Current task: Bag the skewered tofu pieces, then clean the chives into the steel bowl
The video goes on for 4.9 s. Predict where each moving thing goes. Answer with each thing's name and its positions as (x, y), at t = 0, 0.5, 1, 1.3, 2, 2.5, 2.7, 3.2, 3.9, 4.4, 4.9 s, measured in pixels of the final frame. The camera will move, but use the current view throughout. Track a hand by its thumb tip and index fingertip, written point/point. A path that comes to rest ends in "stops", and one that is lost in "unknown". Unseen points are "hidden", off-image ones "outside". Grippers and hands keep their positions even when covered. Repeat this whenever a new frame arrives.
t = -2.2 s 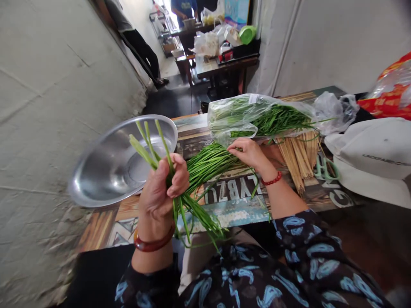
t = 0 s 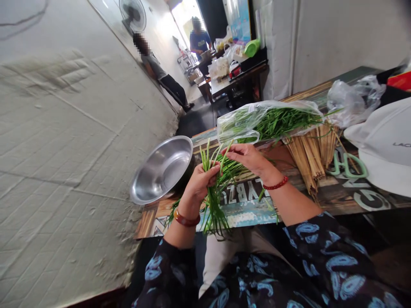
thick bunch of green chives: (211, 188) (212, 189) (206, 195) (208, 195) (208, 194) (209, 195) (211, 197) (213, 202) (197, 175) (175, 179) (153, 198)
left hand: (222, 167)/(220, 167) (223, 166)/(224, 173) (214, 168)/(215, 174) (219, 168)/(219, 175) (218, 169)/(219, 173) (215, 169)/(218, 174) (221, 171)/(226, 175) (226, 177)/(231, 184) (184, 136)/(190, 144) (150, 143)/(153, 151) (120, 164)/(114, 178)
right hand: (227, 155)/(222, 156) (224, 161)/(225, 163) (238, 152)/(237, 154) (225, 161)/(223, 161) (232, 147)/(232, 149) (229, 155)/(228, 154) (228, 154)/(227, 155) (222, 160)/(211, 160) (190, 160)/(188, 164) (166, 183)/(168, 192) (197, 190)/(194, 220)

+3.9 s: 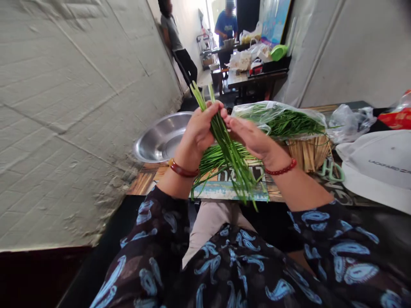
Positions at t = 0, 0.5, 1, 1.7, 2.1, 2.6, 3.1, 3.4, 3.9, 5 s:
thick bunch of green chives: (222, 137) (201, 136) (172, 149) (173, 126) (181, 124) (195, 122) (217, 127) (215, 129) stops
left hand: (222, 99)/(224, 108) (188, 97)/(189, 105) (144, 111)/(137, 122) (144, 95)/(133, 102) (151, 90)/(143, 97) (173, 85)/(163, 92) (198, 93)/(191, 96) (198, 95)/(193, 100) (195, 100)/(192, 106) (195, 98)/(196, 106)
right hand: (227, 118)/(217, 125) (194, 136)/(193, 145) (217, 151)/(208, 175) (240, 142)/(234, 147) (223, 159)/(220, 156) (243, 157)/(235, 160) (245, 160)/(243, 167) (246, 161)/(240, 162) (252, 163)/(244, 162) (235, 165)/(231, 162)

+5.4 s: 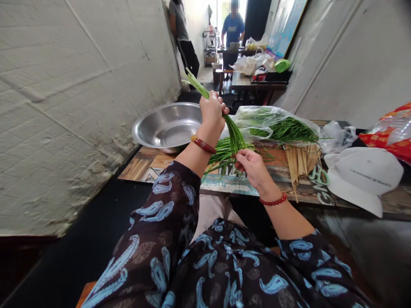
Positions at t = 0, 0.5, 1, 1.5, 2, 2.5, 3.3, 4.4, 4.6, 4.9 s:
thick bunch of green chives: (227, 119) (227, 120) (229, 122) (235, 122) (232, 122) (223, 122) (210, 117) (233, 140) (230, 141) (221, 143)
left hand: (215, 90)/(216, 95) (217, 90)/(218, 96) (219, 92)/(220, 98) (221, 89)/(222, 92) (211, 79)/(212, 94) (204, 84)/(205, 96) (188, 86)/(188, 90) (240, 145)/(236, 151) (238, 142)/(236, 151) (236, 143)/(234, 149)
right hand: (235, 155)/(237, 156) (237, 152)/(234, 151) (242, 151)/(237, 151) (259, 136)/(246, 137) (257, 148)/(240, 165) (247, 163)/(245, 168) (253, 138)/(238, 138) (237, 119)/(228, 123) (241, 118)/(232, 127) (268, 104)/(257, 108)

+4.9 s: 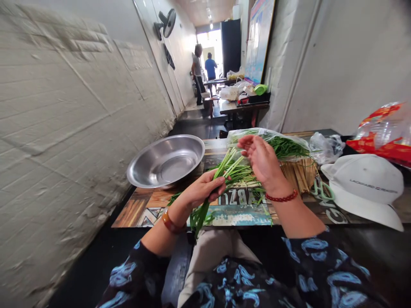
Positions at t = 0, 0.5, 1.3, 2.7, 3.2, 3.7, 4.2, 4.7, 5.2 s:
thick bunch of green chives: (211, 188) (215, 191) (205, 191) hidden (167, 170) stops
few green chive stalks: hidden hidden hidden hidden hidden (224, 168) (233, 164) (233, 172) (230, 167)
left hand: (229, 177)/(229, 181) (231, 183)/(231, 187) (215, 176)/(221, 178) unknown
right hand: (252, 137)/(243, 140) (239, 151)/(232, 152) (250, 152)/(246, 156) (252, 156)/(252, 153) (256, 157)/(252, 157) (248, 168)/(244, 167) (256, 153)/(255, 151) (241, 163)/(240, 166) (250, 156)/(249, 158)

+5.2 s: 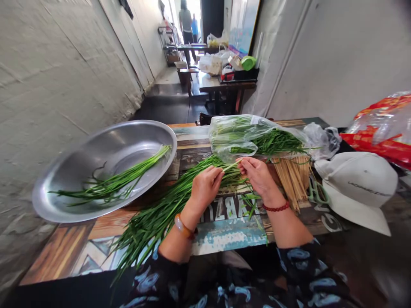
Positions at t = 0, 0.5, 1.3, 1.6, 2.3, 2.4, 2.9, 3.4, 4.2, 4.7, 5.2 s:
few green chive stalks: (215, 175) (213, 177) (213, 173) (213, 172) (203, 171) (203, 171) (210, 174) (216, 174) (212, 171) (203, 168) (214, 174)
left hand: (223, 173)/(224, 176) (221, 173)/(222, 174) (221, 172)/(222, 174) (220, 170)/(221, 176) (208, 165)/(209, 170) (210, 166)/(210, 170) (218, 170)/(219, 175) (224, 175)/(223, 177) (219, 173)/(219, 176) (213, 168)/(213, 172) (221, 173)/(221, 175)
right hand: (242, 161)/(239, 161) (233, 171)/(230, 172) (251, 157)/(250, 161) (241, 165)/(241, 169) (240, 165)/(238, 168) (237, 169)/(234, 172) (235, 172)/(235, 174) (247, 161)/(240, 163) (247, 161)/(245, 164) (239, 174)/(236, 178) (236, 171)/(233, 168)

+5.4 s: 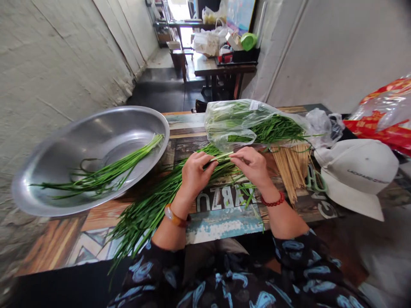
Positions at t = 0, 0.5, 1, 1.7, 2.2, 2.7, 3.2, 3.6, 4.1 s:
few green chive stalks: (209, 161) (210, 161) (209, 163) (208, 161) (214, 167) (191, 159) (210, 164) (214, 167) (214, 165)
left hand: (217, 162)/(217, 163) (217, 161)/(216, 163) (216, 162)/(217, 164) (216, 162)/(216, 168) (224, 167)/(223, 172) (199, 150)/(202, 153) (219, 161)/(219, 167) (225, 166)/(222, 174) (225, 164)/(219, 174)
right hand: (232, 159)/(229, 160) (256, 143)/(250, 149) (234, 156)/(232, 154) (252, 146)/(249, 155) (232, 158)/(229, 157) (236, 160)/(231, 161) (232, 162)/(231, 164) (232, 159)/(232, 158) (230, 160)/(229, 159)

